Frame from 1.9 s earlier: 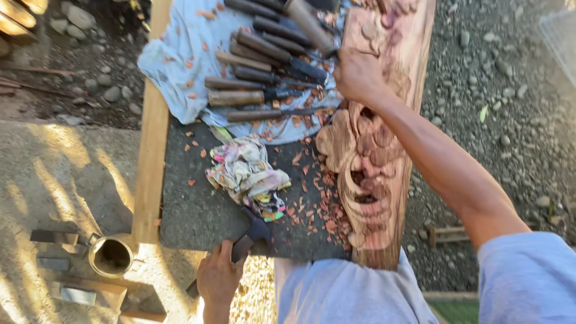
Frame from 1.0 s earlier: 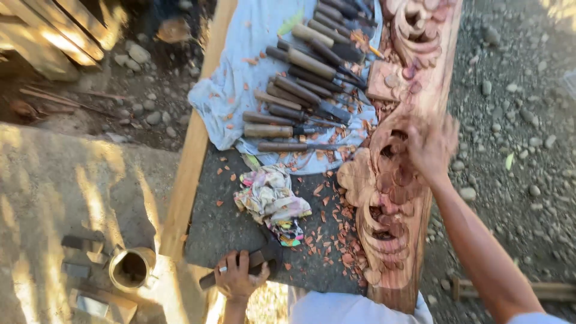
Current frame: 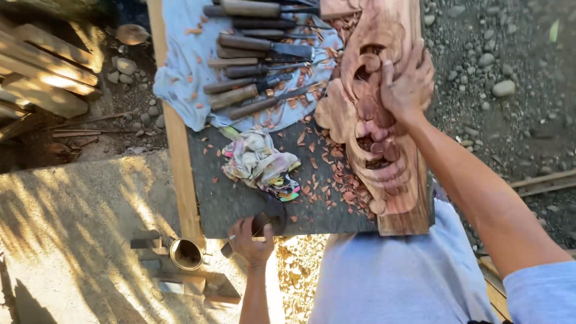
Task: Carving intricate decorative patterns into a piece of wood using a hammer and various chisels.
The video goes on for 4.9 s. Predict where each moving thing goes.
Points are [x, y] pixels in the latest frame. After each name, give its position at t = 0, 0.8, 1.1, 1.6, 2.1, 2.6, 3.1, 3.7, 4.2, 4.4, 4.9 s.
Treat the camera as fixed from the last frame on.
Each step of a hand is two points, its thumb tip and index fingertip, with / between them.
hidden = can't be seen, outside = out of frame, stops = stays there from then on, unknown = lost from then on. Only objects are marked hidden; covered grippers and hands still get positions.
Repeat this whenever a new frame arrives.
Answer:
wide gouge with dark wooden handle: outside outside outside outside [305, 170] [315, 210] [328, 184] [328, 183] [325, 180] [324, 179] [318, 178]
left hand: [265, 225]/[251, 220] outside outside outside [319, 180]/[321, 162] [348, 220]/[315, 180] [355, 190]/[345, 157] [344, 195]/[345, 158] [337, 190]/[341, 154] [334, 188]/[338, 156] [328, 181]/[330, 157]
right hand: [388, 68]/[424, 42] [390, 59]/[425, 39] [392, 60]/[426, 39] [391, 64]/[425, 40] [369, 153]/[373, 131] [334, 203]/[325, 186] [336, 178]/[342, 181] [339, 173]/[344, 176] [334, 169]/[341, 171] [331, 167]/[337, 170] [321, 165]/[333, 165]

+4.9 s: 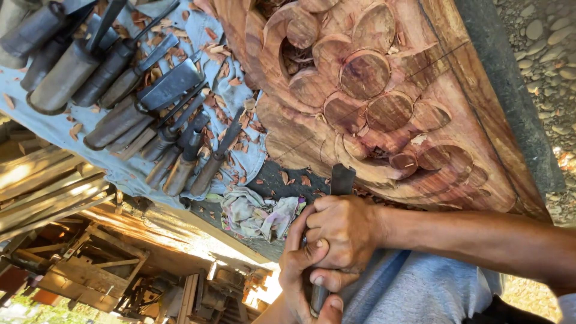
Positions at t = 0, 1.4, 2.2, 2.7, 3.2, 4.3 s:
wide gouge with dark wooden handle: [330, 236] [328, 231] [331, 232] [317, 221] [365, 293] [329, 231]
left hand: [336, 294]/[322, 247] [321, 260]/[324, 226] [334, 286]/[321, 234] [306, 274]/[299, 226] outside/[356, 302] [326, 287]/[310, 235]
right hand: [315, 273]/[334, 250] [312, 264]/[332, 247] [317, 267]/[338, 249] [299, 252]/[308, 235] [347, 323]/[354, 302] [316, 263]/[334, 241]

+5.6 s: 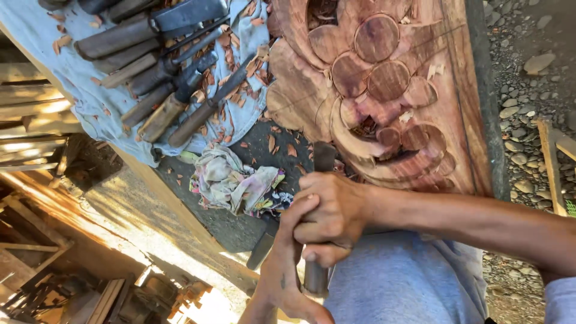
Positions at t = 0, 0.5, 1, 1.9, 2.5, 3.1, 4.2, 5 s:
wide gouge with dark wooden handle: [320, 219] [326, 199] [318, 193] [315, 186] [286, 140] [310, 182] [306, 167] [313, 183]
left hand: outside/[307, 201] [338, 267]/[315, 189] [319, 257]/[309, 185] [311, 254]/[303, 179] [269, 181]/[300, 126] [305, 245]/[300, 171] [291, 226]/[305, 158] [315, 246]/[309, 169]
right hand: [308, 254]/[324, 230] [315, 228]/[323, 213] [304, 220]/[315, 208] [300, 211]/[311, 202] [265, 147]/[275, 153] [292, 209]/[306, 200] [288, 194]/[294, 189] [298, 214]/[310, 204]

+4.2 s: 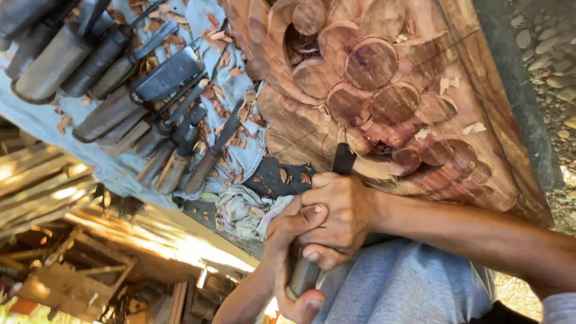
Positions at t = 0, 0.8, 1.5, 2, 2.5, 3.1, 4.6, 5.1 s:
wide gouge with dark wooden handle: [321, 221] [332, 238] [332, 234] [328, 230] [284, 183] [322, 236] [323, 223] [319, 229]
left hand: [317, 295]/[318, 214] [347, 313]/[324, 231] [346, 304]/[324, 223] [338, 302]/[322, 220] [249, 249]/[282, 169] [328, 314]/[316, 223] [325, 299]/[322, 213] [322, 307]/[315, 212]
right hand: [309, 254]/[314, 241] [323, 275]/[334, 255] [317, 264]/[339, 243] [318, 268]/[334, 248] [271, 203]/[276, 198] [309, 262]/[325, 248] [313, 255]/[325, 236] [305, 261]/[322, 243]

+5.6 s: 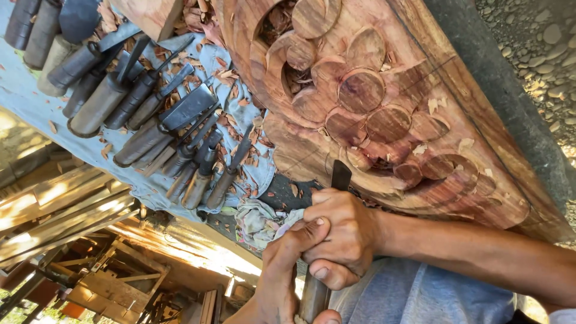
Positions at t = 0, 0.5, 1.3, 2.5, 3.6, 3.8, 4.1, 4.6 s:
wide gouge with dark wooden handle: [326, 243] [307, 212] [322, 224] [312, 229] [318, 281] [315, 241] [313, 239] [304, 225]
left hand: [334, 315]/[320, 225] [292, 272]/[302, 194] [326, 246]/[321, 209] [304, 303]/[311, 215] outside/[329, 265] [312, 314]/[312, 230] [316, 303]/[314, 218] [284, 285]/[289, 197]
right hand: [315, 268]/[333, 254] [294, 232]/[302, 226] [310, 250]/[326, 238] [298, 267]/[305, 245] [309, 306]/[321, 286] [304, 267]/[311, 253] [308, 262]/[313, 248] [290, 235]/[300, 230]

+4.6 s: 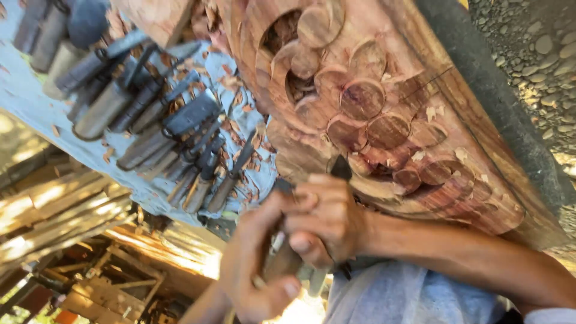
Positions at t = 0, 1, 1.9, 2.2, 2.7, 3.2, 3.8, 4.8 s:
wide gouge with dark wooden handle: [308, 227] [306, 162] [326, 281] [302, 252] [367, 266] [389, 271] [335, 269] [315, 246]
left hand: [289, 285]/[293, 200] [268, 182]/[317, 145] [325, 320]/[328, 258] outside/[311, 230] [329, 197]/[331, 186] [335, 182]/[325, 161] [315, 307]/[327, 255] [324, 320]/[310, 233]
right hand: [295, 237]/[304, 233] [299, 152]/[283, 162] [306, 310]/[317, 280] [288, 284]/[296, 255] [327, 305]/[345, 260] [354, 301]/[367, 263] [324, 301]/[331, 275] [305, 275]/[322, 255]

